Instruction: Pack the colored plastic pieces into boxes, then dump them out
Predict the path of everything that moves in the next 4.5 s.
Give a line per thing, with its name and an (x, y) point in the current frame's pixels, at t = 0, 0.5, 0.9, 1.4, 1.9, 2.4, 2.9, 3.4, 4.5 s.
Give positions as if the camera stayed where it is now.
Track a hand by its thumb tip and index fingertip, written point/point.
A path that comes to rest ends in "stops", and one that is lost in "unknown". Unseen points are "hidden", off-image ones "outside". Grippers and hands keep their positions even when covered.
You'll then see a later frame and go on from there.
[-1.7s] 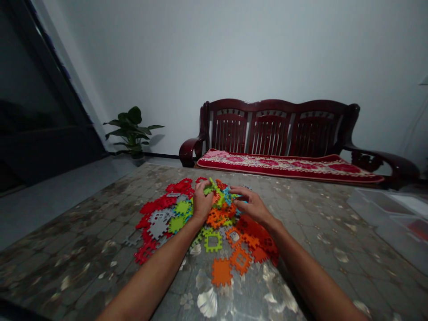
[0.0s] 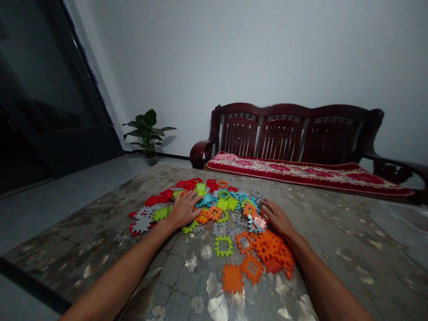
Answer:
pile of colored plastic puzzle pieces: (214, 218) (210, 219) (206, 217) (200, 218) (193, 214) (193, 208) (191, 210) (186, 211) (180, 213)
left hand: (200, 209)/(204, 199) (250, 242)/(254, 226) (300, 273)/(288, 250) (258, 263)/(260, 248) (215, 254)/(228, 242) (194, 246)/(207, 236) (221, 181)/(221, 178) (216, 182)/(215, 180) (233, 184)/(231, 181)
right hand: (262, 207)/(259, 203) (275, 199)/(266, 198) (286, 198)/(275, 198) (281, 202)/(277, 199) (275, 203)/(273, 199) (269, 206)/(266, 201) stops

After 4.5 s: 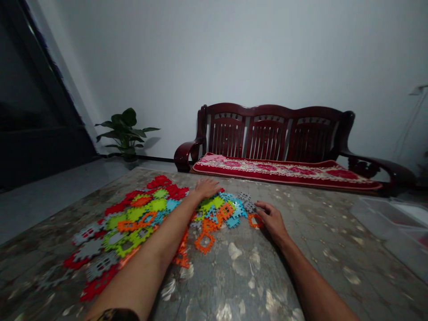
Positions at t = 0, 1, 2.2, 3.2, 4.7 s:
pile of colored plastic puzzle pieces: (159, 225) (150, 230) (142, 228) (141, 228) (119, 234)
left hand: (219, 188)/(218, 184) (204, 187)/(204, 183) (225, 207)/(223, 203) (187, 186)/(186, 184) (228, 241)/(229, 228)
right hand: (257, 210)/(254, 205) (259, 208)/(257, 203) (268, 208)/(265, 203) (267, 209)/(265, 203) (263, 219)/(259, 213)

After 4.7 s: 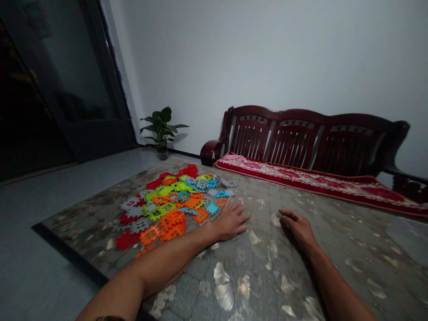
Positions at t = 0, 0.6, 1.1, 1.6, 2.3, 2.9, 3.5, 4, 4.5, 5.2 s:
left hand: (247, 230)/(249, 220) (246, 226)/(249, 217) (238, 217)/(237, 204) (237, 217)/(237, 208) (235, 220)/(236, 211) (234, 220)/(236, 211) (232, 217)/(235, 210) (232, 216)/(235, 210) (233, 217)/(236, 210) (211, 203)/(206, 194)
right hand: (282, 217)/(279, 212) (281, 219)/(277, 215) (284, 225)/(278, 221) (285, 223)/(279, 221) (285, 223)/(279, 220) (286, 224)/(280, 221) (285, 224)/(278, 219) (294, 230)/(291, 223) stops

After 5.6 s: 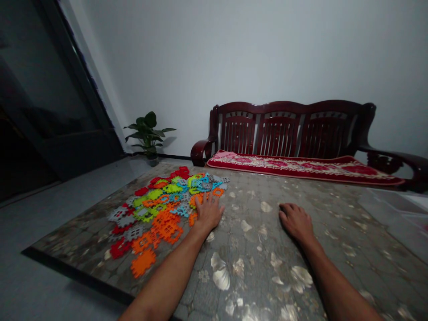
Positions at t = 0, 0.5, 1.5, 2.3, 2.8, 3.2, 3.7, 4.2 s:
pile of colored plastic puzzle pieces: (164, 209) (169, 206) (174, 205) (174, 202) (169, 207) stops
left hand: (222, 205)/(219, 198) (226, 213)/(231, 203) (235, 207)/(234, 200) (240, 188)/(235, 183) (226, 215)/(222, 194) (222, 216)/(220, 202) (237, 211)/(238, 194) (214, 237)/(215, 216)
right hand: (282, 211)/(280, 206) (282, 211)/(280, 206) (282, 212)/(280, 206) (282, 211)/(279, 206) (282, 211)/(279, 206) (282, 211)/(279, 206) (279, 210)/(277, 202) (259, 213)/(257, 202)

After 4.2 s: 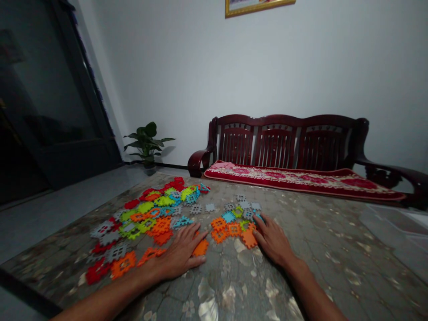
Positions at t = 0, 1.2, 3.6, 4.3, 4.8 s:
pile of colored plastic puzzle pieces: (157, 225) (167, 209) (153, 217) (158, 216) (159, 216)
left hand: (205, 258)/(208, 233) (248, 207)/(241, 196) (212, 195)/(209, 196) (232, 204)/(235, 202) (234, 210)/(233, 204)
right hand: (254, 230)/(252, 217) (262, 225)/(262, 212) (281, 219)/(274, 217) (280, 223)/(274, 217) (281, 224)/(275, 216)

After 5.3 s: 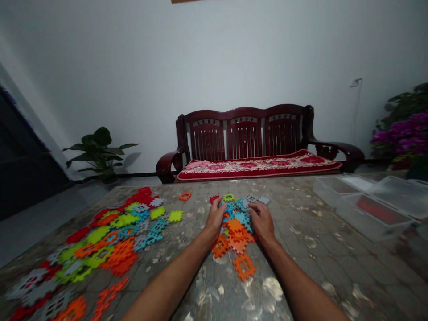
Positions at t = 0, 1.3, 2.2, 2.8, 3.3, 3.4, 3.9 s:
pile of colored plastic puzzle pieces: (117, 241) (117, 240) (104, 251) (97, 251) (101, 254) (100, 254) (101, 250)
left hand: (225, 205)/(225, 197) (237, 197)/(237, 196) (199, 225)/(199, 210) (151, 228)/(148, 222) (194, 224)/(195, 211) (199, 221)/(201, 208) (200, 226)/(194, 205)

